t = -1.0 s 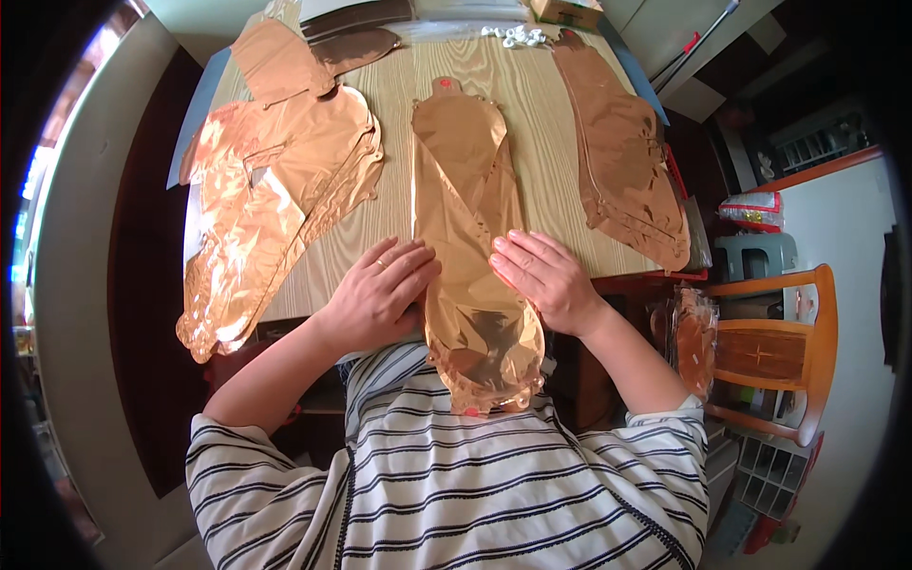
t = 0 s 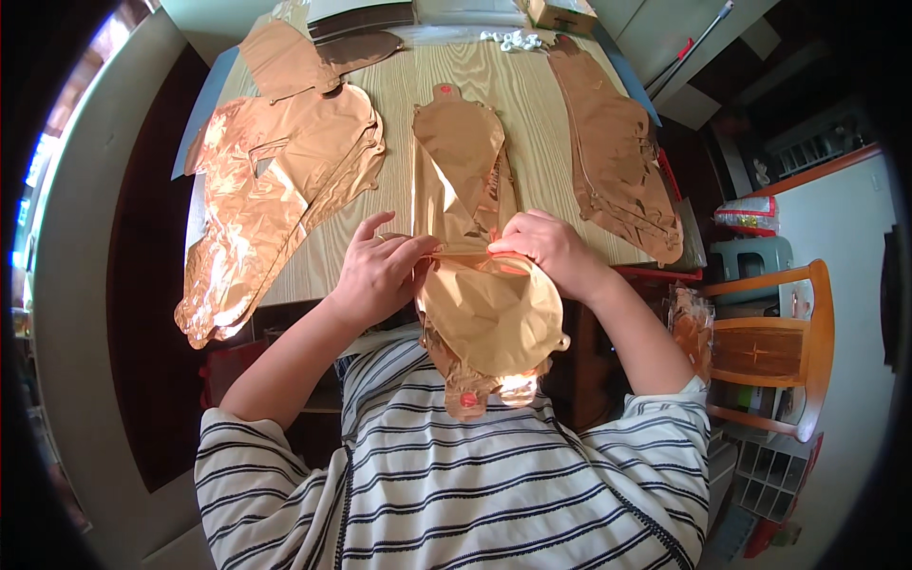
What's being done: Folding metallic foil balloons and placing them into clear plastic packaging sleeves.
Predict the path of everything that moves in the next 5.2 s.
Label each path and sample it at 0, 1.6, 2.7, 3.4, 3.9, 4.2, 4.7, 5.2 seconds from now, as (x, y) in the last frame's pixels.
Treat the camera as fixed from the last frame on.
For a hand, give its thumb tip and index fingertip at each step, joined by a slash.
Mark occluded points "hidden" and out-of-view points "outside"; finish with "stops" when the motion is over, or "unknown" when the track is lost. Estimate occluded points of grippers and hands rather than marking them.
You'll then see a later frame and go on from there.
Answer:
copper foil balloon: (473, 249) (467, 178) (468, 175) (470, 193) (474, 201) (484, 199) (497, 207) (473, 199)
left hand: (423, 262)/(433, 241) (416, 246)/(404, 189) (414, 239)/(402, 184) (425, 294)/(444, 258) (424, 297)/(442, 278) (430, 286)/(442, 262) (477, 266)/(424, 219) (437, 246)/(406, 185)
right hand: (508, 262)/(497, 251) (525, 235)/(534, 197) (519, 243)/(520, 207) (469, 298)/(465, 258) (476, 290)/(475, 264) (494, 284)/(495, 270) (552, 256)/(540, 256) (551, 271)/(557, 249)

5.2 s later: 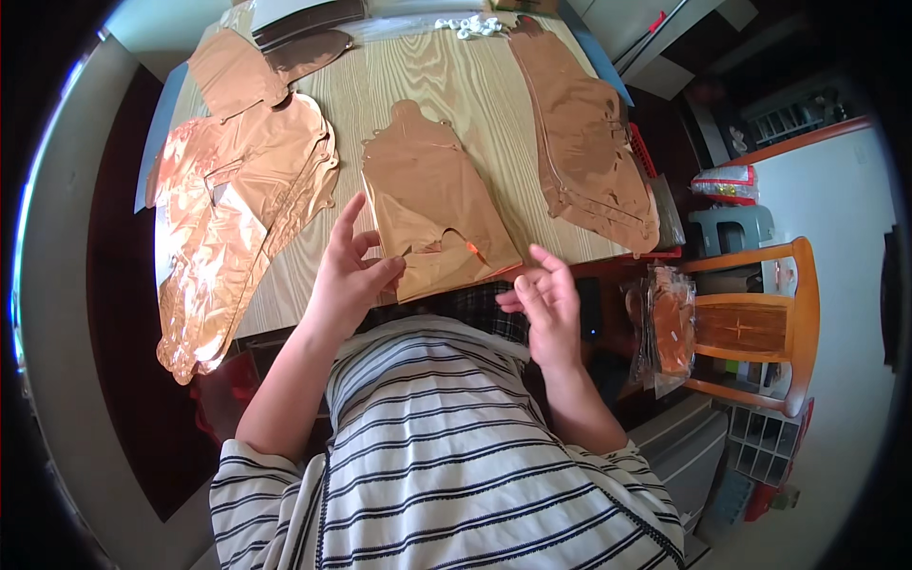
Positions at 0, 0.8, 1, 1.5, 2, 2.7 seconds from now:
left hand: (399, 261)/(363, 198) (383, 265)/(353, 198) (382, 262)/(351, 200) (377, 298)/(375, 277) (394, 302)/(387, 281) (395, 309)/(393, 289)
right hand: (518, 276)/(525, 249) (491, 290)/(487, 288) (492, 284)/(488, 288) (502, 275)/(502, 284) (507, 275)/(510, 282) (502, 280)/(504, 287)

